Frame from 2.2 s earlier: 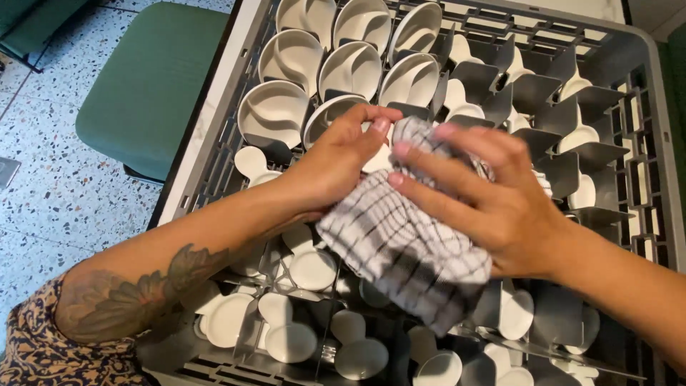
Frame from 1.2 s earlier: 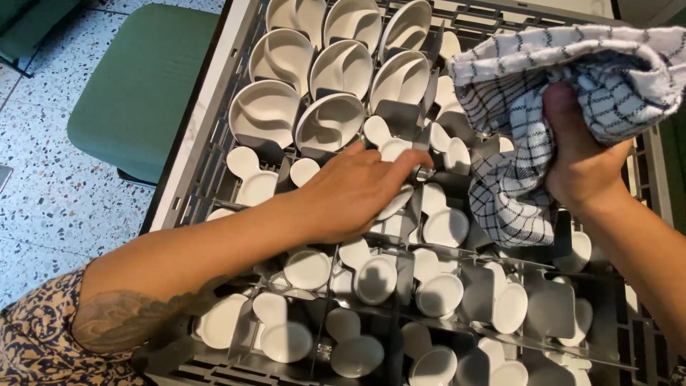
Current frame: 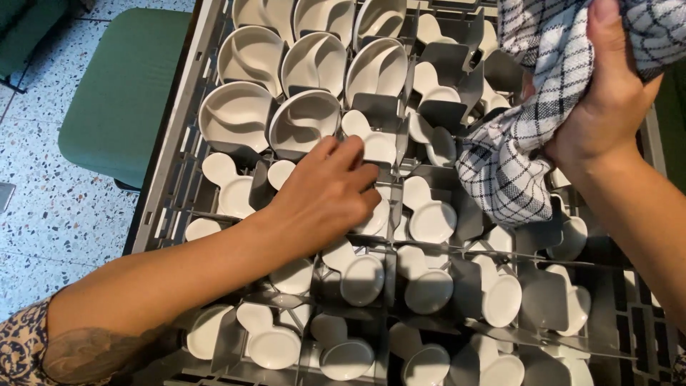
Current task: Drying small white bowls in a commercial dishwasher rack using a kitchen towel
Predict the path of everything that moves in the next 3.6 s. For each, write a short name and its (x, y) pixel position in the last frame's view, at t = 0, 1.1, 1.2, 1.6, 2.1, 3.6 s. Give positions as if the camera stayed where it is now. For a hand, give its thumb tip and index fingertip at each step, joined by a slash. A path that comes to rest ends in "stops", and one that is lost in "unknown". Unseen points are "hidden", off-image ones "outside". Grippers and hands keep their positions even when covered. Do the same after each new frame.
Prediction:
checkered kitchen towel: (541, 113) (537, 108) (537, 107) (484, 160) (547, 102) (564, 96)
small white handled dish: (433, 142) (456, 153) (454, 123) (417, 152) (429, 125) hidden
left hand: (360, 180)/(353, 197) (443, 137)/(423, 123) (406, 100)/(409, 111) (409, 165)/(396, 180) (400, 157)/(408, 156) (456, 126)/(436, 137)
right hand: (602, 10)/(582, 26) (650, 33)/outside (651, 23)/outside (444, 153)/(463, 117) outside/(637, 9) outside

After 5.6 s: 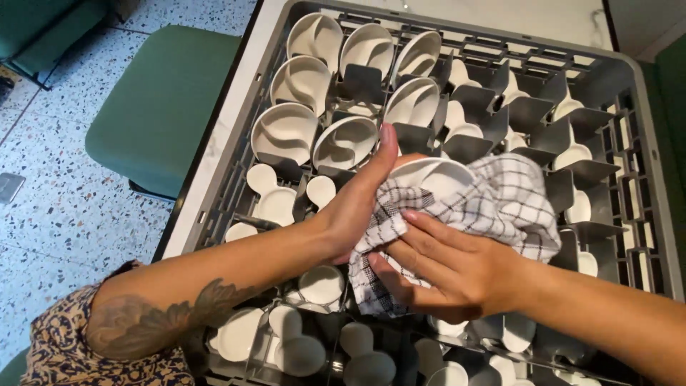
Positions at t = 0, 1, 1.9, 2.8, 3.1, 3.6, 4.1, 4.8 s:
checkered kitchen towel: (472, 214) (452, 225) (520, 178) (508, 152) (522, 130) (407, 195) (410, 241) (545, 149)
white divided bowl: (431, 180) (399, 200) (441, 128) (358, 101) stops
white divided bowl: (345, 144) (345, 144) (345, 144) (345, 144) (357, 145) hidden hidden (367, 133)
left hand: (380, 122)/(450, 178) (398, 130)/(434, 176) (401, 158)/(423, 126) (312, 95)/(368, 93) (364, 142)/(339, 125) (413, 111)/(424, 152) (426, 197)/(428, 204) (392, 113)/(358, 112)
right hand: (392, 278)/(380, 259) (436, 233)/(431, 216) (551, 115)/(554, 108) (577, 81)/(546, 102) (623, 78)/(571, 76) (512, 265)/(473, 242) (430, 264)/(428, 230) (617, 152)/(588, 141)

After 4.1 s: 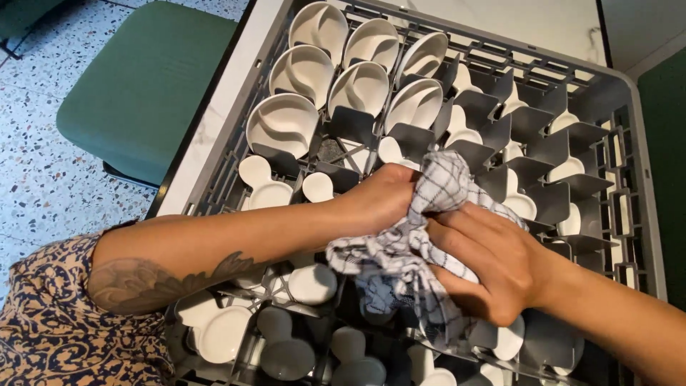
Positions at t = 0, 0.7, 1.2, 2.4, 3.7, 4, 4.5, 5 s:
checkered kitchen towel: (413, 247) (543, 160) (546, 164) (458, 193) (531, 146) (533, 151) (540, 154) (538, 148)
white divided bowl: hidden (375, 131) (366, 147) stops
white divided bowl: (282, 125) (282, 125) hidden (430, 173) (328, 98) (306, 128) (306, 121) (306, 121)
white divided bowl: (414, 106) (414, 106) (414, 106) (414, 106) (414, 106) (414, 106) (430, 112) (495, 71)
left hand: (426, 202)/(429, 209) (401, 113)/(364, 108) (338, 77)/(330, 60) (425, 156)/(436, 155) (315, 87)/(284, 74) (276, 113)/(273, 114) (418, 110)/(395, 92) (487, 72)/(474, 69)
right hand: (432, 272)/(432, 237) (614, 169)/(585, 155) (613, 156)/(609, 143) (448, 248)/(452, 214) (565, 182)/(550, 163) (581, 135)/(565, 134) (582, 123)/(589, 117) (536, 167)/(572, 114)

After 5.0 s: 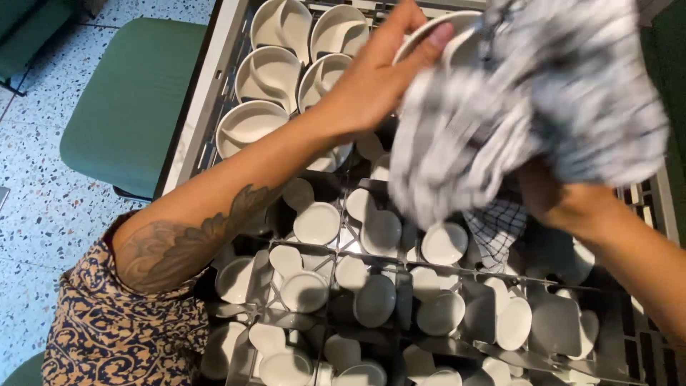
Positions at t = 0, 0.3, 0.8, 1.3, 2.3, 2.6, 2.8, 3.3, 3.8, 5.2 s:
checkered kitchen towel: (514, 118) (440, 178) (479, 179) (470, 167) (523, 116) (518, 119) (513, 119) (519, 113) (432, 170) (483, 253)
white divided bowl: (442, 43) (453, 65) (472, 103) (452, 93) (394, 92) stops
white divided bowl: (395, 36) (395, 36) (395, 36) (395, 36) (395, 36) (395, 36) (401, 32) outside hidden (421, 231)
left hand: (442, 43)/(433, 41) (438, 39)/(462, 130) (455, 65)/(478, 118) (453, 54)/(480, 70) (407, 91)/(426, 48) (400, 63)/(399, 56) (404, 45)/(400, 46) outside (419, 110)/(438, 73) (465, 204)/(500, 165)
right hand: (514, 139)/(546, 75) (444, 206)/(433, 157) (457, 201)/(461, 192) (491, 159)/(486, 146) (549, 85)/(566, 96) (544, 87)/(561, 97) (540, 89)/(562, 106) (552, 86)/(592, 63) (446, 196)/(440, 148) (420, 309)/(455, 331)

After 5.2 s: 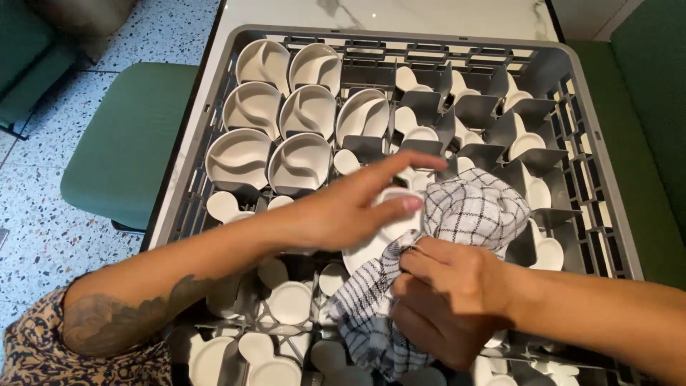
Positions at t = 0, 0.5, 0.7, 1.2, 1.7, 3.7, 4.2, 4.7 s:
checkered kitchen towel: (439, 247) (430, 252) (430, 245) (433, 249) (397, 279) (421, 263) (420, 263) (431, 232)
white divided bowl: (384, 231) (368, 49) (380, 67) (357, 69) stops
white divided bowl: (315, 68) (315, 68) (315, 68) (325, 65) (270, 59) (309, 68) stops
white divided bowl: (264, 64) (264, 64) (264, 64) (264, 64) (264, 64) (264, 64) (271, 64) (298, 104)
left hand: (420, 204)/(449, 170) (360, 24)/(361, 22) (384, 57)/(378, 50) (298, 53)/(315, 30) (236, 19)/(256, 19) (328, 48)/(318, 32) (276, 65)/(246, 36) (310, 77)/(324, 91)
right hand: (387, 300)/(421, 320) (370, 311)/(399, 324) (367, 319)/(401, 322) (369, 304)/(399, 322) (400, 281)/(419, 285) (358, 352)/(401, 349) (361, 362)/(397, 349) (448, 257)/(449, 228)

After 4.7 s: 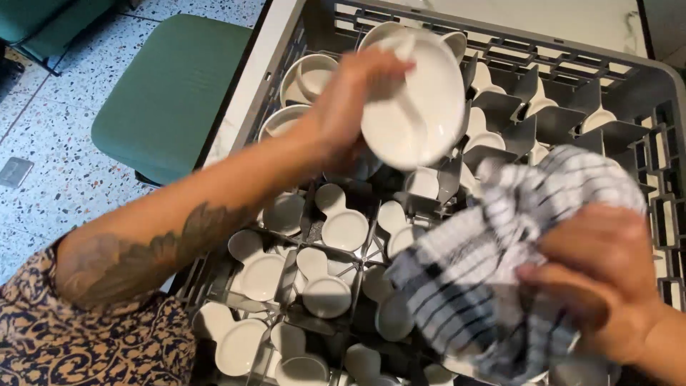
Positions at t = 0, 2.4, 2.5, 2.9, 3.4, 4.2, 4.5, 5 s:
checkered kitchen towel: (509, 263) (492, 256) (494, 258) (485, 248) (546, 205) (456, 236) (422, 291) (480, 309)
white divided bowl: (413, 99) (343, 44) stops
white divided bowl: (308, 80) (308, 80) (308, 80) (342, 31) (401, 169) (409, 231) (421, 250) (442, 284)
right hand: (527, 295)/(533, 262) (405, 321)/(404, 313) (404, 316)/(407, 311) (443, 357)/(393, 296) (565, 196)/(605, 129) (421, 303)/(426, 279) (429, 330)/(426, 317) (460, 327)/(475, 344)

